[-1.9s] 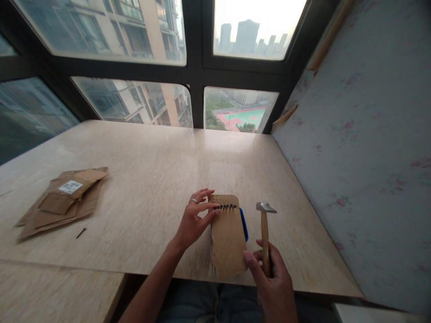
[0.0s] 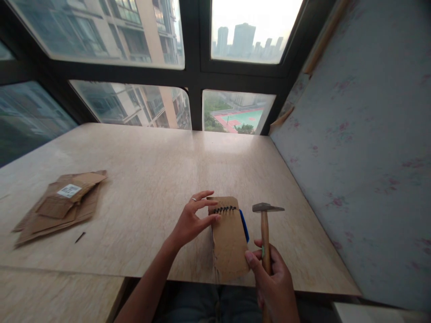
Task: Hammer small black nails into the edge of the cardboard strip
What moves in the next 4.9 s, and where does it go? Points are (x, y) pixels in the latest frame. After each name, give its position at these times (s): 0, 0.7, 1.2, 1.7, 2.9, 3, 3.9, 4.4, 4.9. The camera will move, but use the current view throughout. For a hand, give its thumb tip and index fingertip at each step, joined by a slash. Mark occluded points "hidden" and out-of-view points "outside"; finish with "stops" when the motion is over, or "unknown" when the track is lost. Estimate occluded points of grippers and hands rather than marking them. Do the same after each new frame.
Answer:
wooden-handled hammer: (265, 241) hidden hidden hidden (282, 247) (282, 246) (278, 247) (285, 244) (247, 229)
small black nail: (80, 238) (80, 238) (78, 239) (108, 227) (214, 199) (206, 203) (212, 210) stops
left hand: (218, 215)/(217, 204) (61, 260)/(57, 252) (78, 241)/(83, 239) (108, 230)/(111, 223) (217, 201)/(215, 200) (208, 205)/(206, 204) (210, 212)/(212, 202) (210, 213)/(211, 207) (211, 214)/(212, 211)

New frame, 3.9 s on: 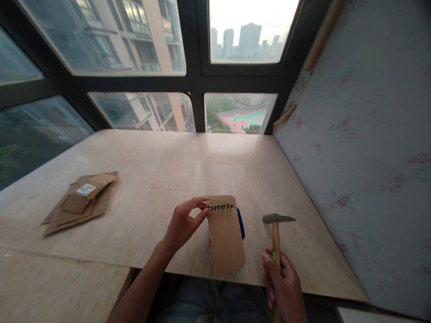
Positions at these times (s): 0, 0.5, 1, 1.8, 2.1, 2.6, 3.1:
wooden-handled hammer: (276, 246) (281, 242) (238, 225) (232, 223) (233, 224) (240, 222) (250, 229)
left hand: (207, 210)/(209, 200) (207, 211)/(209, 205) (208, 211)/(209, 208) (208, 212)/(208, 205) (208, 212)/(208, 206) (212, 211)/(214, 207) (212, 210)/(212, 208)
right hand: (264, 253)/(264, 252) (274, 253)/(269, 249) (240, 246)/(233, 246) (232, 241)/(227, 241) (233, 242)/(227, 243) (237, 238)/(233, 240) (247, 242)/(242, 241)

